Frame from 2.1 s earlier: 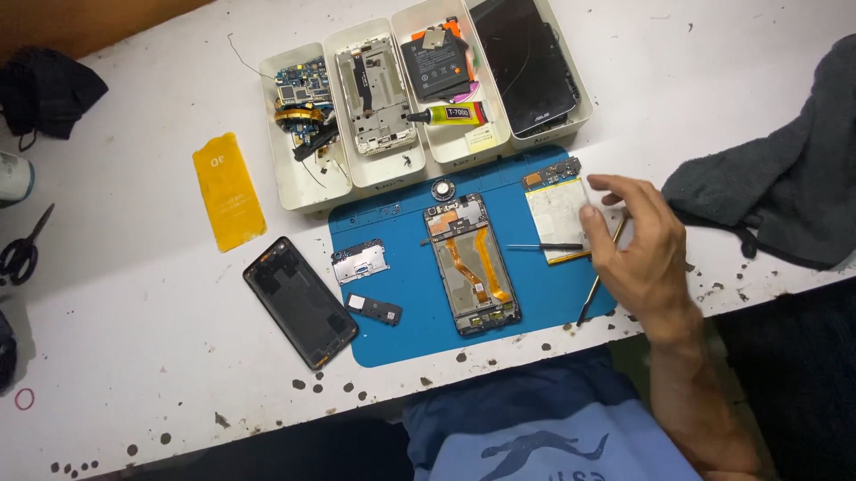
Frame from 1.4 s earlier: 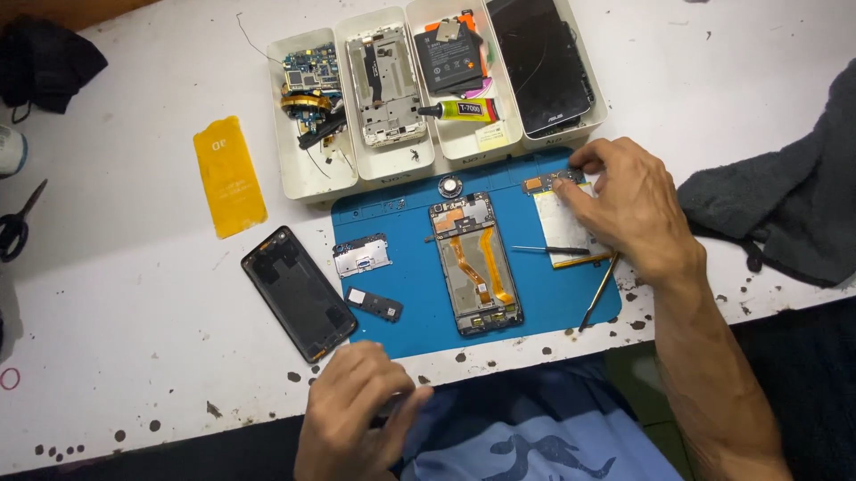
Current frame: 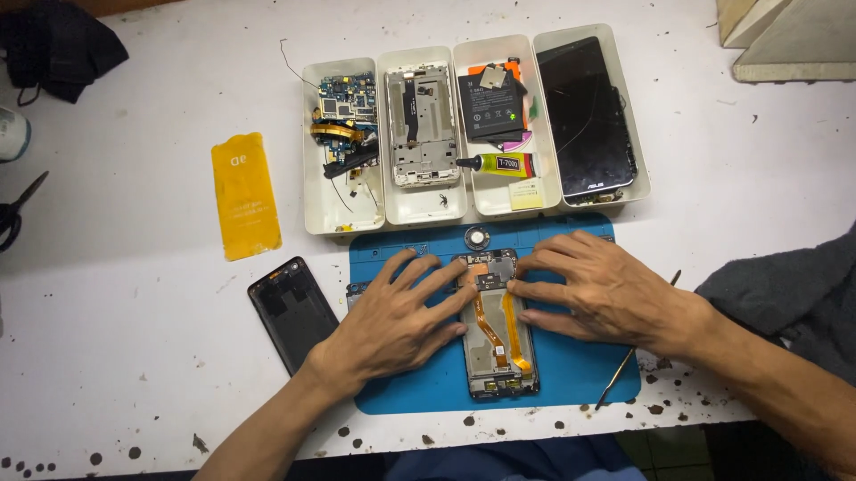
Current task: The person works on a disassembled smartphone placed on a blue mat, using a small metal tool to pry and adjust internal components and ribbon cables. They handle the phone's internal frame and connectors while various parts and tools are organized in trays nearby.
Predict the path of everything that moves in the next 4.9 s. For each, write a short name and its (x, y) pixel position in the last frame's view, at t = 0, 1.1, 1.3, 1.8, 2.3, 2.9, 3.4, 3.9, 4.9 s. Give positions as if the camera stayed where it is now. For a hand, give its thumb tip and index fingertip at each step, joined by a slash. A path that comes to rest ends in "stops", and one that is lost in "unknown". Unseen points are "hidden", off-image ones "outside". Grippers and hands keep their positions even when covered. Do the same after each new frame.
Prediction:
left hand: (467, 326)/(480, 287) (424, 283)/(410, 283) (419, 281)/(415, 283) (427, 293)/(398, 318) (464, 339)/(464, 277) (480, 403)/(480, 276) (473, 402)/(475, 273) (474, 401)/(475, 273) (472, 400)/(480, 301)
right hand: (521, 311)/(513, 292) (570, 244)/(568, 228) (558, 251)/(559, 254) (530, 312)/(525, 296) (520, 334)/(519, 296) (545, 365)/(522, 276) (535, 358)/(520, 285) (528, 369)/(510, 302) (521, 352)/(509, 292)

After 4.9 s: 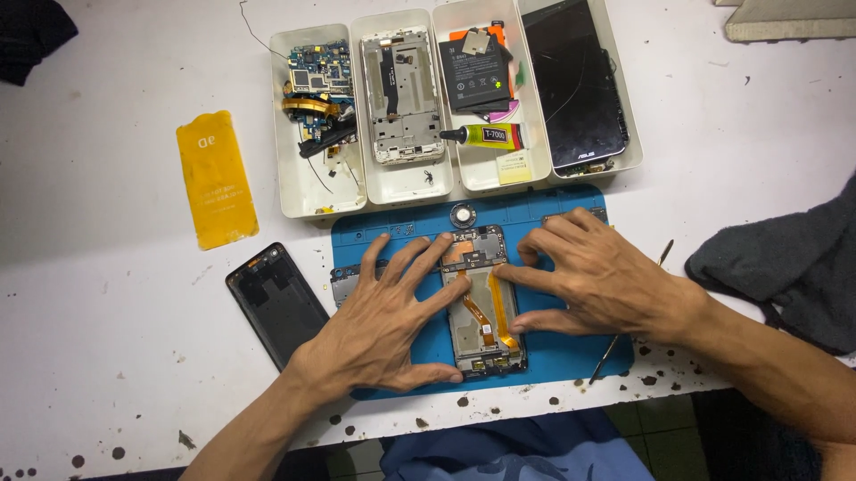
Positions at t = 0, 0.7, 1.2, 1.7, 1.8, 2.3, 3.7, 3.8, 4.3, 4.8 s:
small black-handled precision screwdriver: hidden (568, 271) (534, 264) (537, 269) (533, 273) (532, 272) (538, 282) stops
right hand: (512, 332)/(498, 271) (540, 286)/(531, 270) (512, 275)/(509, 257) (512, 277)/(509, 263) (510, 281)/(507, 266) (509, 280)/(507, 265) (510, 285)/(502, 276) (511, 283)/(502, 273) (508, 292)/(497, 280) (508, 291)/(497, 280)

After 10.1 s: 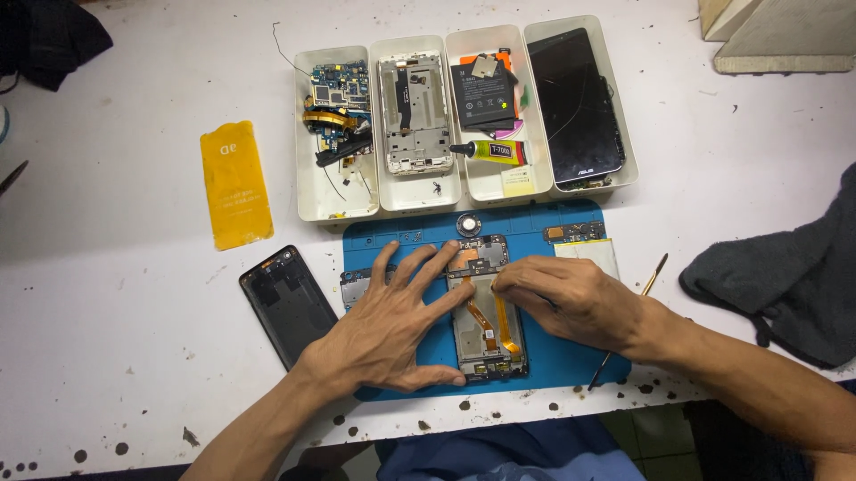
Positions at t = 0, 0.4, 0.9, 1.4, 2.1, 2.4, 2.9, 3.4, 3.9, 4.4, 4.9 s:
small black-handled precision screwdriver: (535, 295) (540, 275) (539, 282) (538, 285) (539, 312) (539, 323) (538, 331) (539, 336) (531, 329) (525, 334) (524, 332)
right hand: (504, 296)/(497, 288) (514, 284)/(513, 270) (514, 282)/(512, 273) (511, 290)/(505, 277) (509, 315)/(508, 311) (512, 330)/(511, 328) (514, 342)/(510, 343) (515, 346)/(512, 346) (506, 344)/(501, 337) stops

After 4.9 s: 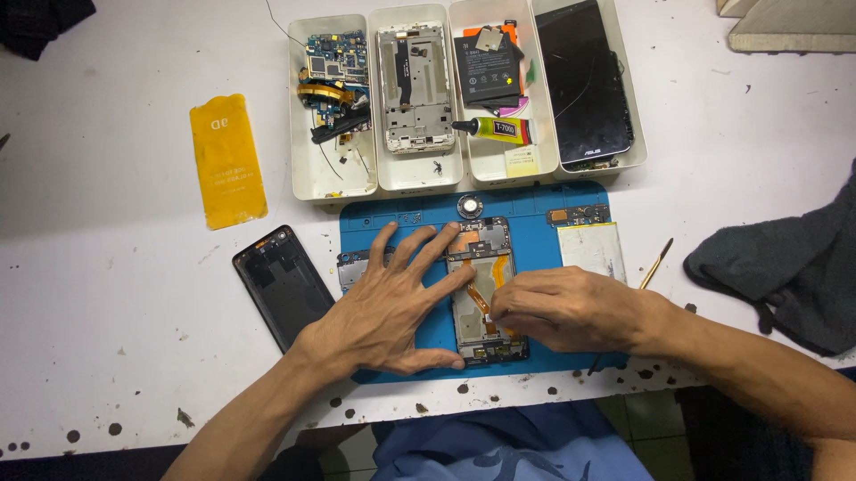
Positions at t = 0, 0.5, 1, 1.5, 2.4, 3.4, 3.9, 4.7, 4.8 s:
small black-handled precision screwdriver: (526, 317) (524, 316) (504, 287) (519, 218) (536, 219) (533, 227) (532, 228) (491, 239) (490, 234)
left hand: (464, 369)/(473, 274) (465, 370)/(473, 271) (452, 340)/(452, 242) (428, 282)/(430, 239) (430, 284)/(429, 272) (438, 299)/(445, 258) (445, 309)/(455, 274) stops
right hand: (503, 325)/(498, 323) (500, 322)/(497, 318) (482, 291)/(474, 286) (521, 220)/(510, 207) (531, 218)/(524, 202) (528, 225)/(520, 208) (528, 228)/(519, 213) (494, 236)/(480, 230) (490, 236)/(478, 234)

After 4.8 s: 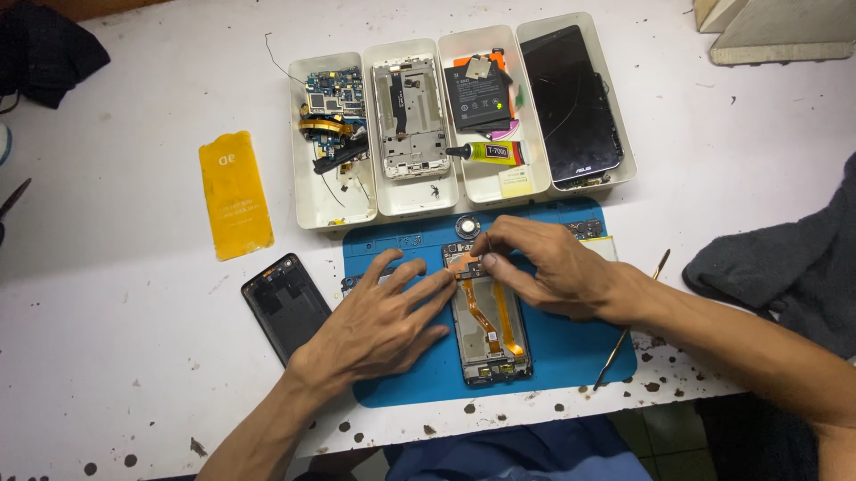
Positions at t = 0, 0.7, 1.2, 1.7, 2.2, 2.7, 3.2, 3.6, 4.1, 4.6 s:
small black-handled precision screwdriver: (487, 255) (481, 273) (481, 272) (507, 259) (517, 259) (520, 254) (523, 243) stops
left hand: (448, 329)/(452, 294) (442, 328)/(452, 294) (444, 329)/(450, 288) (446, 328)/(453, 281) (453, 332)/(461, 280) (456, 337)/(460, 282) (417, 276)/(390, 298) (426, 297)/(439, 275) (417, 301)/(447, 279) (423, 292)/(433, 280)
right hand: (487, 257)/(475, 256) (472, 290)/(464, 282) (469, 292)/(463, 281) (498, 262)/(484, 256) (504, 252)/(501, 254) (505, 249)/(499, 249) stops

